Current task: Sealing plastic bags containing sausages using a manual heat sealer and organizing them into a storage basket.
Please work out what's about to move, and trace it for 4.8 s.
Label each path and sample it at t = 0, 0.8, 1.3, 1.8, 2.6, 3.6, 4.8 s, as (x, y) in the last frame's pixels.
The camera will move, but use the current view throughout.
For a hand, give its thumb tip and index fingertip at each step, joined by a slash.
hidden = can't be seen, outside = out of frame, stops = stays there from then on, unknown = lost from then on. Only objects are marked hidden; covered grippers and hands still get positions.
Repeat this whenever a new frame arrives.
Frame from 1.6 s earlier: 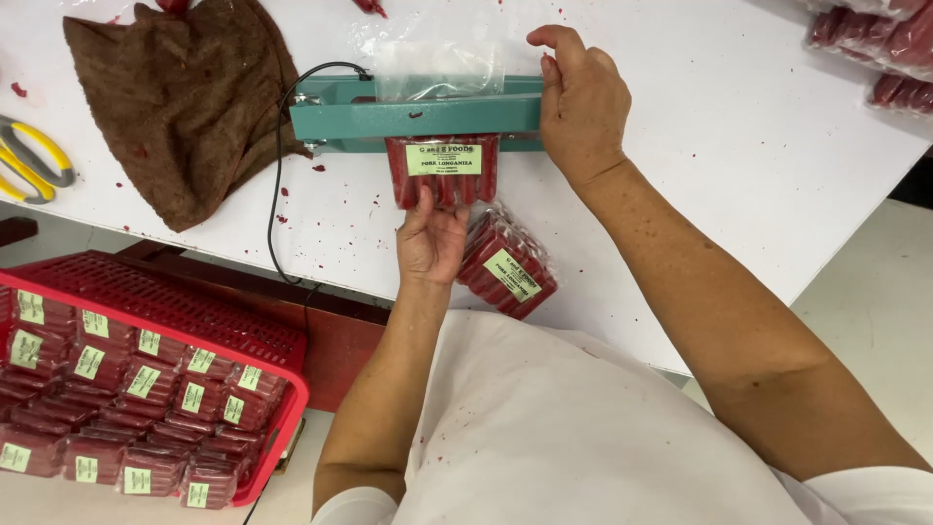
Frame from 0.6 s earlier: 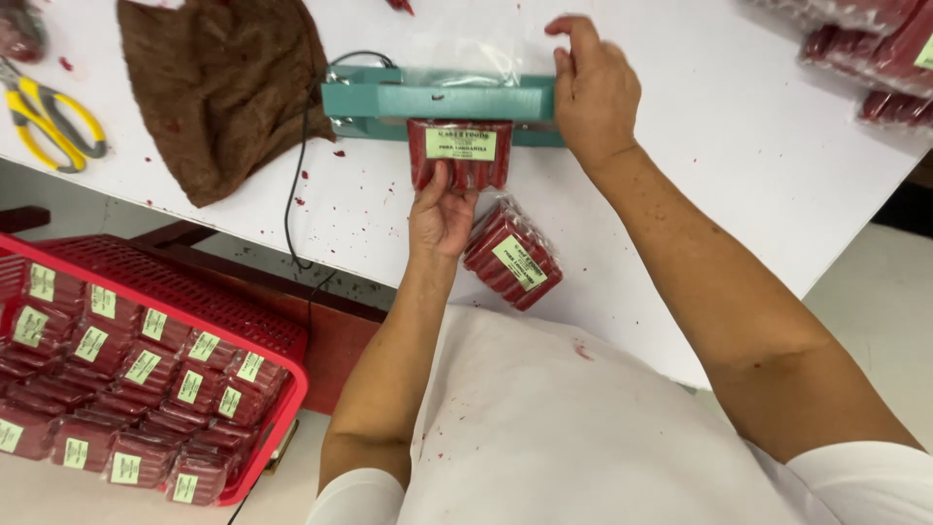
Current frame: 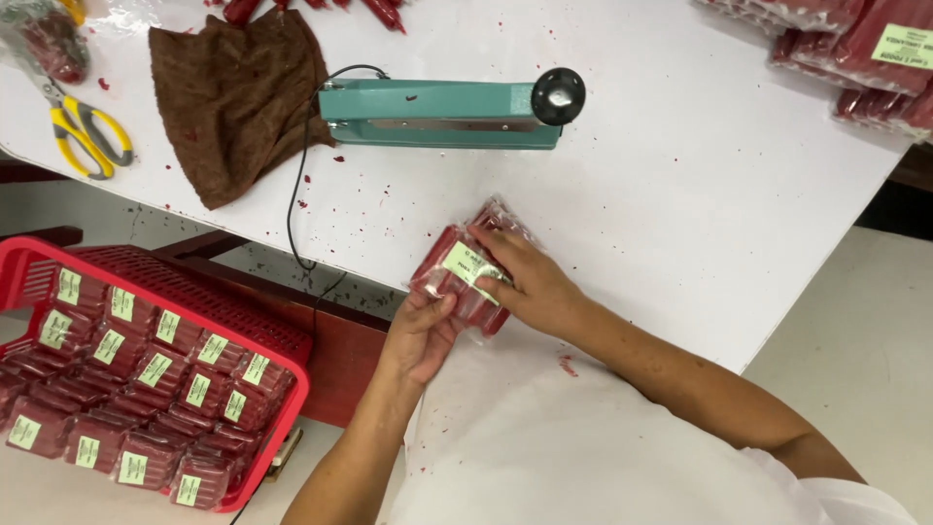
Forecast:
labeled sausage pack: (462, 277) (502, 257) (431, 277) (180, 356) (25, 353) outside hidden
stack of sausage packs: (500, 233) (490, 256) (413, 279) (154, 351) (26, 358) (11, 353) hidden
left hand: (457, 296)/(453, 261) (496, 246)/(482, 232) (406, 277)/(417, 239) (191, 357)/(189, 323) (12, 367)/(35, 354) (86, 312)/(66, 306) (429, 313)/(433, 313)
right hand: (476, 284)/(471, 231) (482, 219)/(499, 197) (436, 244)/(441, 231) (143, 374)/(93, 315) (303, 276)/(285, 234) (307, 294)/(299, 259) (487, 307)/(475, 285)

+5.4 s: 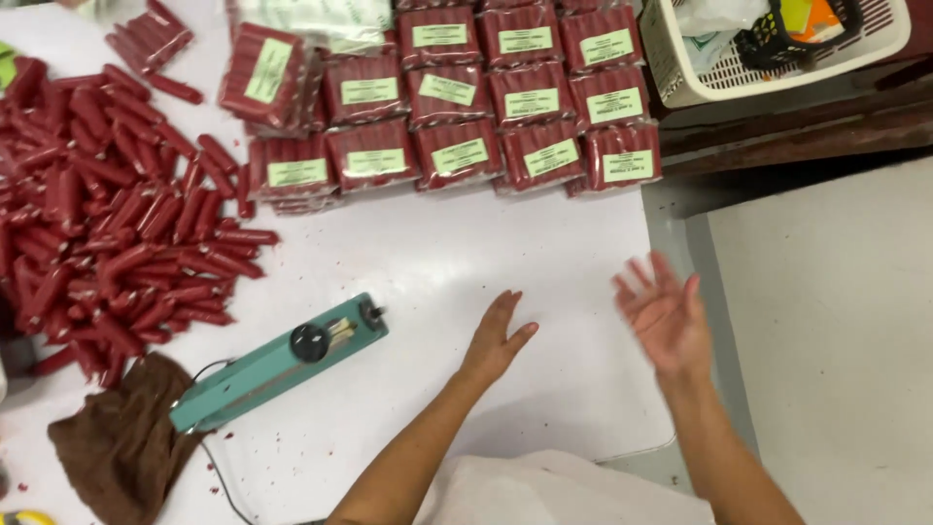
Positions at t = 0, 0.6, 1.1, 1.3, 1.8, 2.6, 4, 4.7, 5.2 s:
stack of sausage packs: (618, 160) (621, 167) (572, 293) (494, 348) (458, 345) stops
labeled sausage pack: (624, 157) (624, 165) (586, 306) (509, 357) (476, 352) (381, 441) (356, 461) (367, 456) (345, 470)
left hand: (538, 325)/(519, 294) (605, 163)/(575, 183) (558, 320)/(550, 319) (493, 391)/(502, 378) (458, 377)/(455, 385) (356, 427)/(369, 408) (336, 465)/(335, 435) (354, 455)/(353, 427) (318, 477)/(322, 452)
right hand: (699, 276)/(656, 254) (632, 140)/(621, 143) (568, 274)/(565, 254) (487, 336)/(468, 310) (500, 288)/(496, 266) (405, 398)/(396, 364) (421, 387)/(384, 358) (361, 448)/(362, 403) (446, 327)/(437, 294)

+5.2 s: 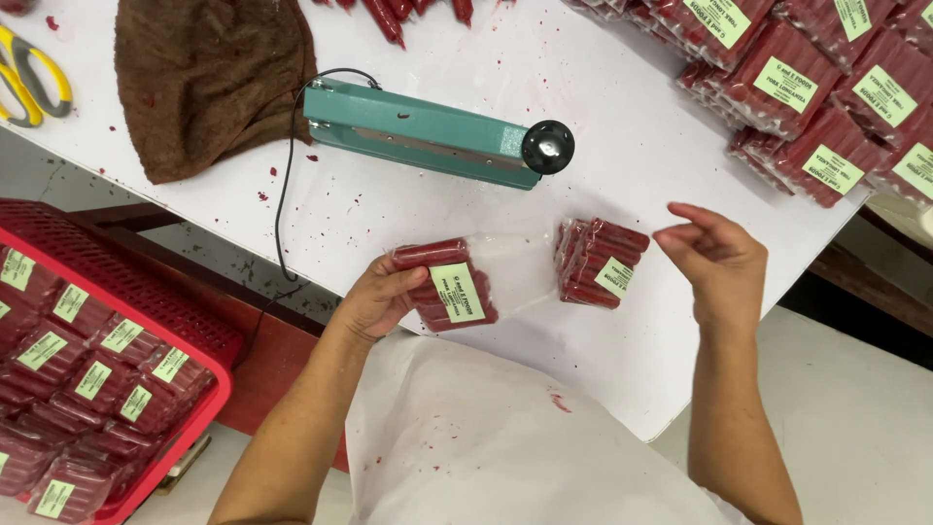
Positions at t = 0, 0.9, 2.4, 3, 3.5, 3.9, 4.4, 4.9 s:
labeled sausage pack: (445, 284) (456, 280) (424, 176) stops
left hand: (425, 273)/(435, 253) (438, 265)/(459, 249) (393, 185)/(404, 162) stops
right hand: (655, 242)/(677, 205) (785, 258)/(787, 237) (522, 103)/(504, 91) (523, 109)/(502, 96) (523, 107)/(502, 95) (523, 108)/(502, 98) stops

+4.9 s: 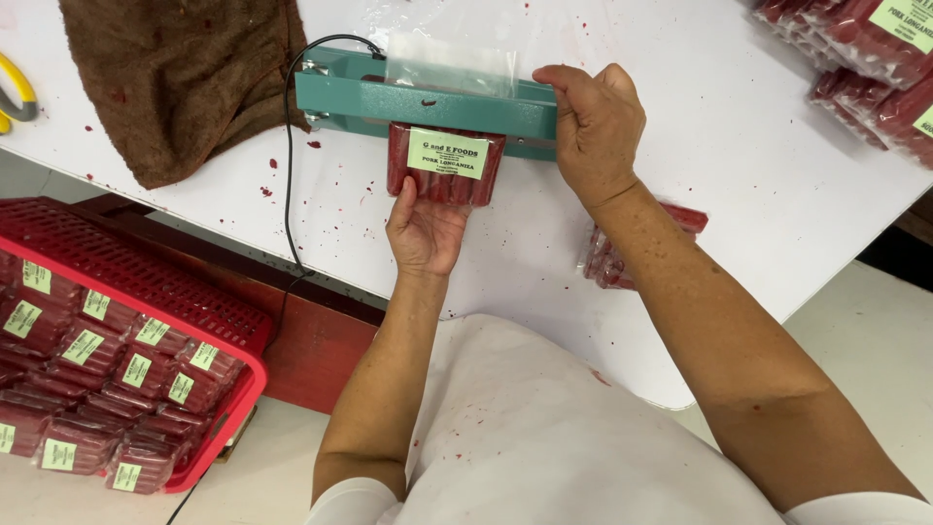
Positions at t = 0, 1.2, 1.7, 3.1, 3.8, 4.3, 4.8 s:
teal heat sealer: (433, 101) (447, 123) stops
labeled sausage pack: (445, 165) (465, 300) (489, 265) (482, 329) stops
labeled sausage pack: hidden (657, 250) (657, 250) (625, 383) (541, 472) (681, 464) outside
left hand: (411, 179)/(424, 147) (456, 289)/(450, 263) (530, 285)/(525, 265) (665, 354)/(684, 371) (561, 521)/(535, 457) outside outside
right hand: (566, 83)/(537, 78) (467, 269)/(471, 232) (767, 297)/(821, 271) (670, 402)/(721, 348) (565, 451)/(569, 397) (657, 343)/(633, 275) outside/(756, 482)

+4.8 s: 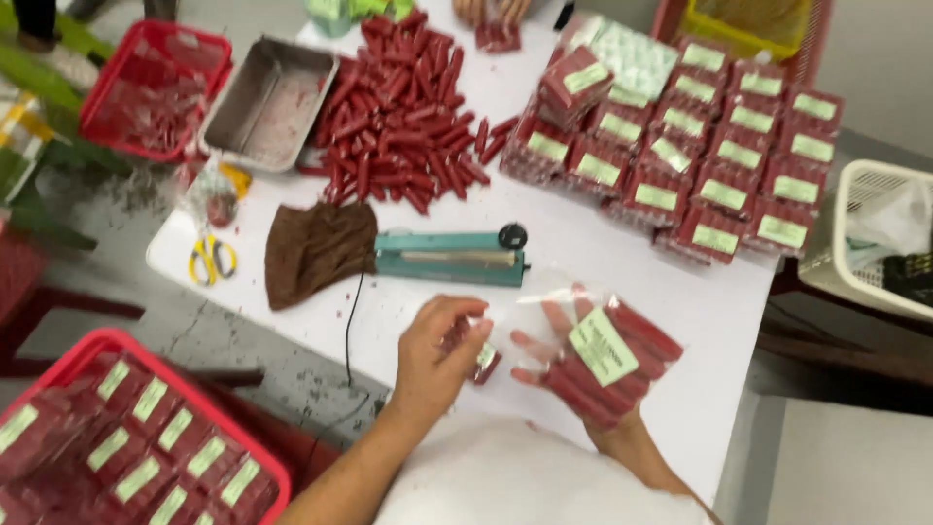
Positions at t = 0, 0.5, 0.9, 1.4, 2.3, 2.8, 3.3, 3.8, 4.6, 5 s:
labeled sausage pack: (612, 360) (616, 366) (598, 367) (578, 374) (569, 372) (566, 372) (561, 369) (555, 373) (548, 367) (547, 369)
left hand: (489, 323)/(483, 307) (528, 316)/(523, 289) (516, 327)/(508, 324) (500, 345)/(516, 342) (516, 364)/(521, 356) (506, 384)/(508, 374) (515, 373)/(516, 353) (455, 410)/(515, 370) (499, 375)/(529, 365) (481, 370)/(524, 358)
right hand: (612, 320)/(573, 285) (636, 320)/(583, 289) (622, 317)/(567, 294) (601, 320)/(542, 304) (592, 306)/(521, 310) (592, 311)/(524, 305) (584, 309)/(520, 304) (578, 310)/(507, 311) (576, 307)/(507, 313) (571, 305)/(500, 312)

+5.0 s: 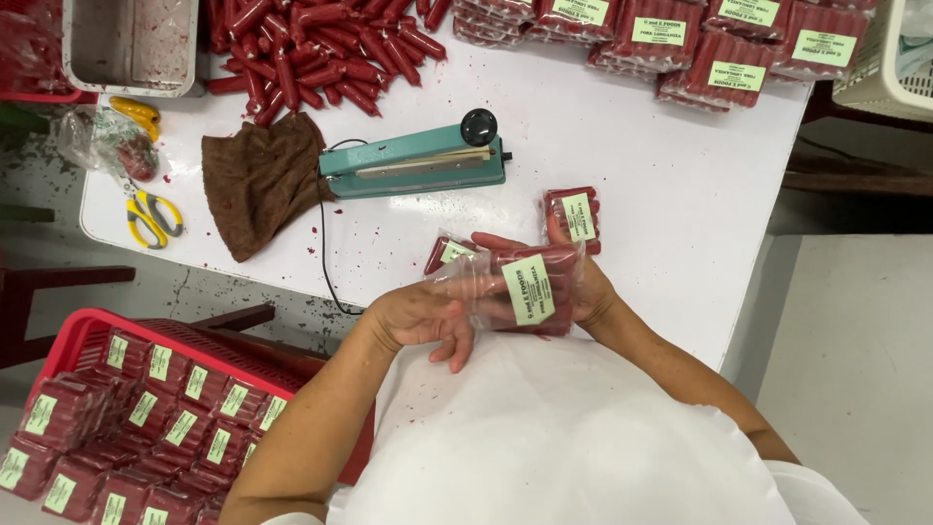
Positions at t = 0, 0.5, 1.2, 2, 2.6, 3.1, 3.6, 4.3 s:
teal heat sealer: (413, 162) (413, 162) (413, 162) (392, 159) (397, 157) (407, 160) stops
labeled sausage pack: (535, 289) (551, 281) (460, 273) (443, 250) (427, 190) stops
left hand: (459, 308)/(507, 284) (475, 277)/(458, 264) (310, 297)/(332, 230) (433, 241)/(450, 233) (405, 202)/(424, 190) stops
right hand: (555, 210)/(474, 232) (600, 205)/(497, 214) (441, 273)/(425, 285) (457, 150)/(451, 126) (455, 111)/(456, 114) (477, 120)/(469, 124) (475, 117)/(466, 121) (472, 114)/(465, 121)

